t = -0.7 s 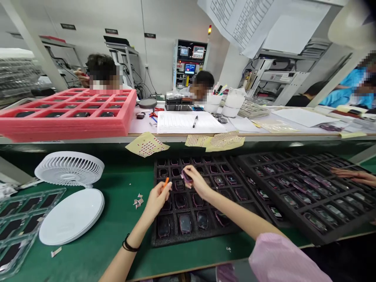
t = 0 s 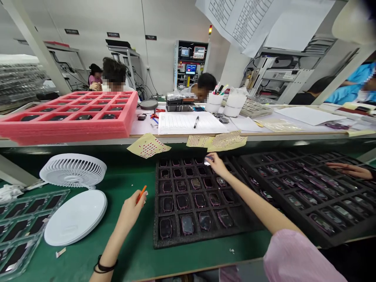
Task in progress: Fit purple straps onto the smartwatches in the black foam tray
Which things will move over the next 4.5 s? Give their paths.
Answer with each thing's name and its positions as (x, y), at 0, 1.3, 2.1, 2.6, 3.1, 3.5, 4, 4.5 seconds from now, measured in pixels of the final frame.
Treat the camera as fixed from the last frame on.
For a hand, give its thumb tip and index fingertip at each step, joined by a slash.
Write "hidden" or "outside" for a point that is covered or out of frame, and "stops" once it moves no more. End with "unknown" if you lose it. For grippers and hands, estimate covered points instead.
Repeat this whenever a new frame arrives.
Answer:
orange pry tool: (142, 193) (184, 193) (183, 193) (182, 193) (185, 194) (176, 192) (141, 198) (147, 195)
purple smartwatch: hidden (191, 186) (186, 189) (186, 191) (187, 193) (185, 197) (225, 166) (224, 168)
left hand: (148, 192)/(144, 203) (182, 194)/(186, 202) (182, 195)/(184, 207) (182, 195)/(184, 208) (184, 196)/(186, 208) (183, 191)/(179, 201) (143, 198)/(141, 206) (150, 196)/(148, 198)
right hand: (205, 158)/(206, 157) (188, 176)/(189, 181) (181, 180)/(185, 185) (181, 180)/(184, 187) (182, 182)/(184, 187) (180, 186)/(181, 187) (220, 161)/(224, 166) (209, 166)/(216, 169)

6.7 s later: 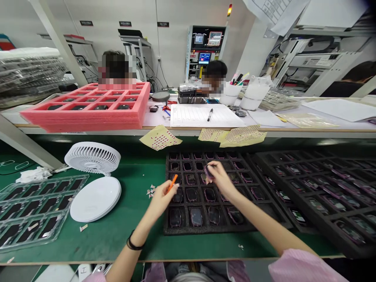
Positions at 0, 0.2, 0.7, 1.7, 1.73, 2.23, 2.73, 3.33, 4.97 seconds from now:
orange pry tool: (172, 183) (152, 186) (160, 184) (190, 183) (189, 183) (185, 180) (152, 183) (168, 182) (153, 180)
purple smartwatch: (209, 172) (228, 160) (227, 162) (225, 166) stops
purple smartwatch: (212, 166) (212, 166) (212, 164) (193, 181) (193, 181) (192, 183) (212, 162) hidden hidden
left hand: (178, 184)/(171, 194) (157, 187)/(153, 196) (162, 184)/(162, 190) (189, 185)/(190, 197) (189, 185)/(190, 197) (186, 181)/(186, 195) (158, 184)/(153, 192) (168, 184)/(171, 187) (160, 182)/(155, 191)
right hand: (209, 166)/(209, 165) (223, 157)/(225, 159) (207, 160)/(213, 163) (189, 172)/(191, 176) (189, 172)/(191, 176) (188, 173)/(190, 178) (209, 158)/(211, 161) (194, 162)/(196, 161) unknown

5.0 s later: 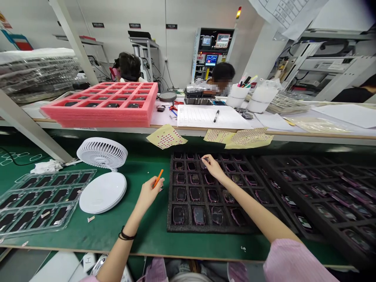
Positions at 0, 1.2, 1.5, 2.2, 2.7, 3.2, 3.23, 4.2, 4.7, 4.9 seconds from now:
orange pry tool: (159, 178) (180, 176) (181, 177) (181, 178) (181, 177) (167, 174) (164, 175) (160, 182) (173, 177) (173, 178)
purple smartwatch: (191, 166) (186, 173) (186, 172) (187, 173) (187, 175) (180, 173) (184, 169) (189, 167) stops
purple smartwatch: (179, 165) (179, 165) (179, 165) (179, 165) (179, 165) (178, 164) (178, 164) (177, 163) (175, 173) (175, 173)
left hand: (165, 179)/(161, 188) (181, 178)/(182, 187) (181, 178)/(182, 188) (181, 179)/(183, 188) (181, 179)/(183, 189) (172, 176)/(169, 184) (169, 176)/(166, 185) (160, 182)/(162, 189) (172, 178)/(174, 187) (173, 178)/(175, 188)

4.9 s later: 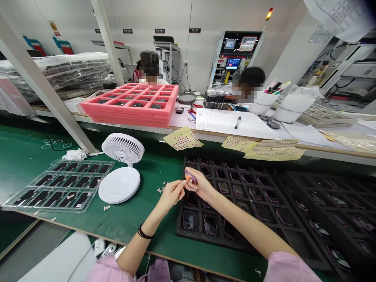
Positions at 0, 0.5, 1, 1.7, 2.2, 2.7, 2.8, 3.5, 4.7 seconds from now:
orange pry tool: (187, 179) (181, 176) (167, 180) (165, 184) (191, 185) (193, 185) (193, 185) (170, 186) (204, 186)
purple smartwatch: (191, 175) (191, 177) (195, 161) (193, 169) stops
left hand: (187, 180)/(188, 191) (184, 177)/(184, 188) (172, 181)/(165, 189) (168, 185)/(167, 187) (191, 186)/(191, 196) (193, 187)/(194, 196) (193, 187)/(193, 196) (174, 186)/(171, 194) (204, 187)/(204, 197)
right hand: (186, 168)/(188, 177) (186, 169)/(186, 174) (192, 162)/(192, 159) (188, 183)/(193, 181) (191, 175)/(192, 179) (192, 175)/(195, 182) (192, 175)/(195, 182) (191, 177)/(190, 175) (205, 175)/(207, 182)

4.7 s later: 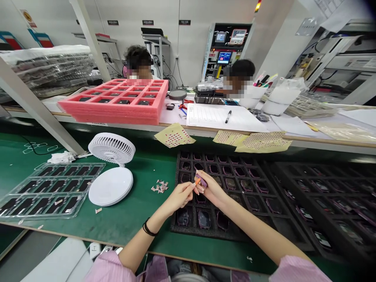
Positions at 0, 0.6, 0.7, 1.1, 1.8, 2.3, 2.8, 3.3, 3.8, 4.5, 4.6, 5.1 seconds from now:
orange pry tool: (196, 183) (196, 183) (196, 183) (191, 180) (162, 179) (193, 184) (203, 186) (215, 187) (213, 188) (185, 178) (177, 177) (161, 182)
purple smartwatch: (217, 181) (217, 181) (217, 181) (217, 181) (217, 181) (217, 179) (225, 180) (222, 186) (220, 186) (216, 176) (217, 171) (216, 181)
left hand: (196, 183)/(197, 193) (197, 184)/(195, 194) (197, 184)/(196, 195) (197, 180)/(192, 190) (167, 179)/(164, 184) (193, 184)/(192, 191) (203, 187)/(202, 194) (215, 188)/(213, 199) (213, 189)/(213, 200) (193, 179)/(188, 188) (185, 179)/(179, 188) (165, 182)/(161, 189)
right hand: (197, 171)/(199, 178) (196, 171)/(198, 179) (196, 172)/(199, 178) (195, 176)/(195, 177) (212, 177)/(216, 179) (212, 179)/(215, 178) (225, 177)/(225, 176) (217, 175)/(216, 181) (215, 175)/(214, 179) (215, 170)/(213, 169) (214, 170)/(213, 170) (229, 178)/(233, 182)

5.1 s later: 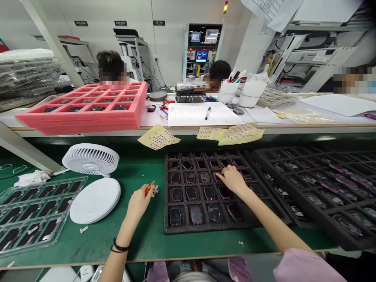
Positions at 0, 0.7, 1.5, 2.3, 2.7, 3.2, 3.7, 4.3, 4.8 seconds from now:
orange pry tool: (150, 187) (198, 184) (198, 185) (166, 183) (151, 188) (171, 183) (202, 187) (198, 187) (169, 185)
purple smartwatch: (218, 176) (204, 182) (203, 185) (211, 179) (221, 170) (217, 177) stops
purple smartwatch: (232, 176) (232, 176) (232, 176) (232, 176) (231, 173) (231, 171) (207, 184) (202, 186) (221, 173)
left hand: (154, 187)/(151, 194) (198, 186)/(198, 196) (198, 186)/(201, 197) (173, 183)/(168, 193) (154, 189)/(153, 196) (172, 186)/(173, 190) (201, 188)/(202, 200) (198, 188)/(199, 201) (176, 185)/(171, 196)
right hand: (216, 172)/(220, 176) (201, 173)/(201, 175) (198, 174)/(200, 178) (208, 172)/(208, 171) (220, 169)/(220, 171) (226, 169)/(229, 166) (203, 173)/(204, 177) (198, 176)/(201, 183) (218, 169)/(218, 168)

